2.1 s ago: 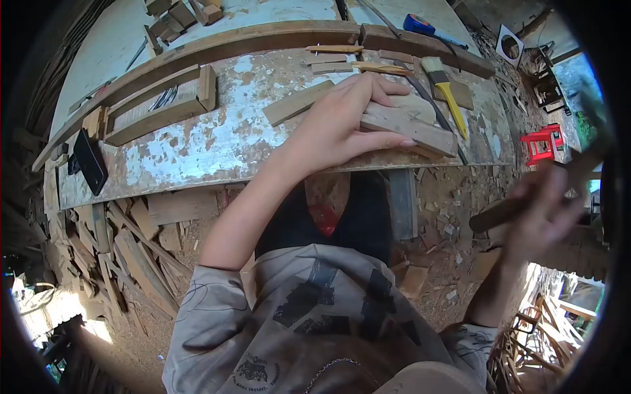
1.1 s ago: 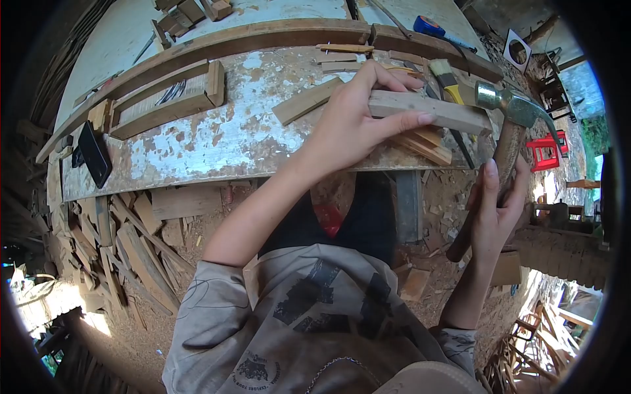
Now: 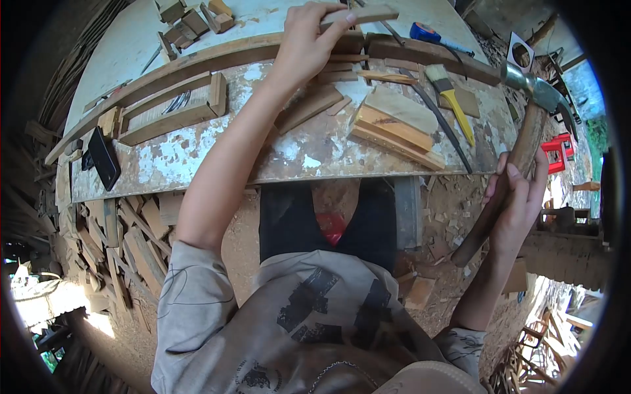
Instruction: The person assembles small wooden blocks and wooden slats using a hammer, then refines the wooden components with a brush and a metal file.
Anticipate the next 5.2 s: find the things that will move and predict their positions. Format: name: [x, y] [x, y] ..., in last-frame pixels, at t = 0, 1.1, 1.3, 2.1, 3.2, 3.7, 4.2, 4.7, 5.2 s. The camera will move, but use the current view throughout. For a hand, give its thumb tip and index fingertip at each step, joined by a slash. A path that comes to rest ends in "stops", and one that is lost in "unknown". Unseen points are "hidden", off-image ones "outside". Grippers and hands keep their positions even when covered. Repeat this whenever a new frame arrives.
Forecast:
claw hammer with wooden handle: [519, 160] [401, 15] [454, 23] [435, 33] [475, 41] [478, 41] [477, 40] [490, 49] [483, 47]
thick grey wooden slat: [357, 16] [343, 31] [345, 30] [372, 35] stops
left hand: [355, 21]/[341, 7] [340, 38]/[323, 25] [338, 38]/[322, 25] [359, 37]/[347, 24] stops
right hand: [513, 166]/[527, 140] [396, 20]/outside outside [430, 37]/[432, 15] outside outside outside outside outside

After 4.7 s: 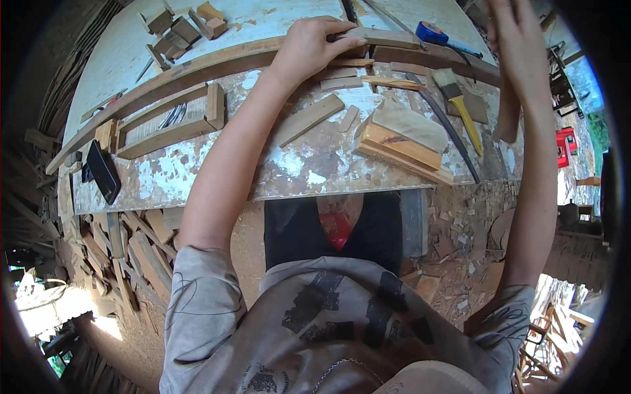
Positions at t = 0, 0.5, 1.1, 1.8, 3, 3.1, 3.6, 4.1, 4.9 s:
claw hammer with wooden handle: [505, 59] [499, 58] [483, 48] [525, 110] [526, 199] [526, 199] [501, 202] [498, 202] [546, 199]
thick grey wooden slat: [377, 37] [377, 38] [377, 37] [375, 21] [432, 151] [432, 151] [433, 154] [430, 153] [427, 156]
left hand: [363, 44]/[351, 26] [362, 44]/[350, 26] [363, 44]/[351, 27] [354, 21]/[346, 20] [403, 151]/[409, 124] [402, 153]/[408, 124] [397, 156]/[409, 125] [397, 159]/[408, 126] [400, 164]/[415, 131]
right hand: outside outside [468, 9]/outside [520, 102]/[525, 77] [529, 203]/[538, 175] [528, 203]/[537, 175] [497, 211]/[516, 173] [494, 213]/[511, 171] [537, 218]/[564, 177]

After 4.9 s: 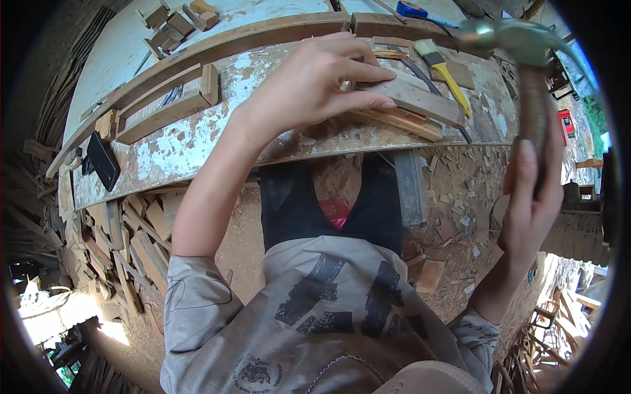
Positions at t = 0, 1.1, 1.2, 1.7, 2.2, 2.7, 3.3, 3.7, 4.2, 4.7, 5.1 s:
claw hammer with wooden handle: [532, 123] [549, 130] [474, 134] [476, 138] [480, 139] [486, 135] [560, 146] [492, 136] [481, 131] [498, 147] [499, 149]
thick grey wooden slat: [407, 98] [411, 100] [409, 103] [408, 104] [411, 104] [411, 105] [412, 108] [415, 110] [407, 109] [418, 148] [423, 164]
layered wooden block assembly: [396, 116] [396, 116] [396, 116] [396, 116] [396, 116] [396, 116] [396, 116] [396, 116] [394, 101] [402, 115] [410, 121]
left hand: [381, 107]/[392, 77] [383, 111]/[394, 79] [383, 111]/[395, 81] [382, 111]/[395, 81] [382, 111]/[395, 81] [381, 110]/[393, 81] [379, 110]/[390, 84] [373, 116]/[390, 87] [375, 129]/[371, 49] [390, 138]/[406, 78] [391, 143]/[419, 97]
right hand: [529, 144]/[545, 99] [529, 152]/[545, 112] [481, 153]/[487, 106] [480, 158]/[487, 111] [482, 158]/[486, 109] [489, 154]/[496, 105] [538, 171]/[557, 134] [480, 147]/[485, 126] [447, 137]/[466, 111] [453, 164]/[483, 132] [468, 156]/[485, 133]

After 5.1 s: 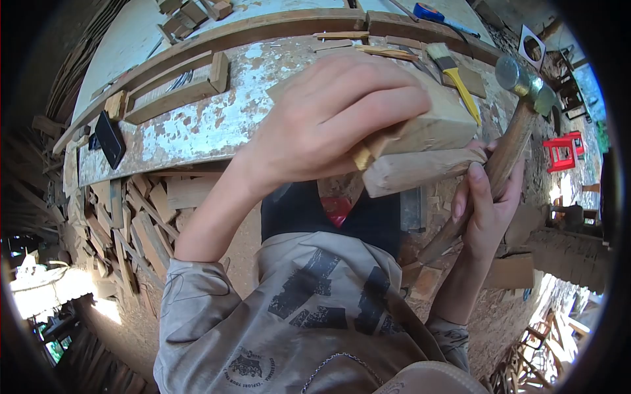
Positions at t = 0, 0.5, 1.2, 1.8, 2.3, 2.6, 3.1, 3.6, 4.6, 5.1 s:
claw hammer with wooden handle: [504, 160] [492, 131] [461, 89] [474, 97] stops
thick grey wooden slat: [422, 167] [407, 111] [343, 16] [388, 95] [400, 1] [428, 31] [484, 216] [381, 121] [395, 125] [401, 127]
layered wooden block assembly: [414, 123] [371, 89] [302, 62] [325, 101] [393, 50] [450, 79] [476, 186] [418, 119] [413, 90] [406, 112]
left hand: [390, 143]/[420, 96] [374, 120]/[385, 31] [277, 4]/[302, 31] [359, 39]/[357, 48] outside/[381, 25] [421, 63]/[389, 35] [412, 252]/[444, 142] [385, 188]/[347, 98] [373, 99]/[360, 38] [386, 135]/[399, 71]
right hand: [470, 163]/[491, 141] [485, 130]/[486, 121] [455, 82]/[465, 70] [438, 121]/[447, 90] [412, 139]/[446, 76] [479, 111]/[458, 79] [501, 171]/[458, 128] [432, 122]/[463, 84] [415, 114]/[433, 64] [425, 172]/[454, 115]

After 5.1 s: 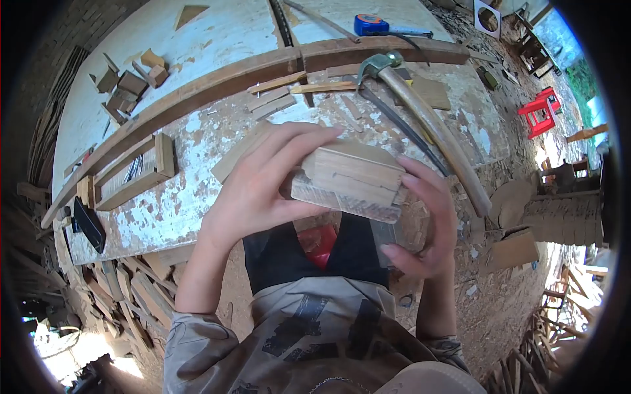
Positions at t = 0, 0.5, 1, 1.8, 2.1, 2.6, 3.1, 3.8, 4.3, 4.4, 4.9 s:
claw hammer with wooden handle: [430, 120] [420, 114] [468, 115] [475, 127] [483, 132] [482, 132] [489, 145] [478, 144] [457, 127] stops
layered wooden block assembly: [350, 179] [358, 192] [354, 194] [344, 192] [331, 192] [333, 183] [336, 178] [351, 191] [351, 193] [351, 192] [381, 190]
left hand: [332, 210]/[333, 134] [326, 217]/[325, 157] [330, 217]/[328, 151] [331, 216]/[326, 152] [330, 219]/[320, 154] [327, 213]/[325, 156] [329, 211]/[327, 156] [328, 217]/[327, 155] [334, 211]/[327, 145] [332, 209]/[326, 145] [319, 218]/[321, 149]
right hand: [379, 241]/[405, 176] [452, 168]/[466, 156] [469, 169]/[469, 166] [457, 167]/[480, 158] [454, 170]/[478, 162] [465, 169]/[490, 160] [457, 172]/[488, 165] [471, 174]/[495, 165] [498, 167]/[508, 153] [488, 161]/[497, 145] [405, 136]/[402, 122]

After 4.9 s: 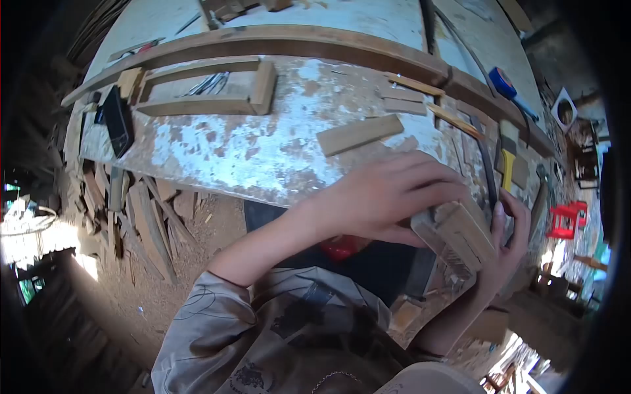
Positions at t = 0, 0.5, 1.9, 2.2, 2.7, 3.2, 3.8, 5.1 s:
thick grey wooden slat: hidden [435, 222] hidden hidden [447, 161] stops
layered wooden block assembly: [458, 236] [465, 230] [459, 201] [459, 199] [476, 151] stops
flat tan wooden slat: [360, 134] [360, 134] [360, 134] [359, 132] [364, 117] [495, 222] [507, 241] [523, 200]
left hand: [418, 244]/[465, 192] [417, 242]/[466, 186] [392, 181]/[398, 115] [343, 156]/[340, 114] [339, 148]/[326, 100] [461, 268]/[487, 203] [442, 210]/[463, 159] [464, 109]/[446, 94]
right hand: [501, 206]/[505, 194] [539, 245]/[514, 205] [517, 213]/[493, 182] [520, 211]/[496, 178] [544, 242]/[549, 203] [482, 265]/[494, 223] [510, 251]/[513, 232] [518, 207]/[518, 187]

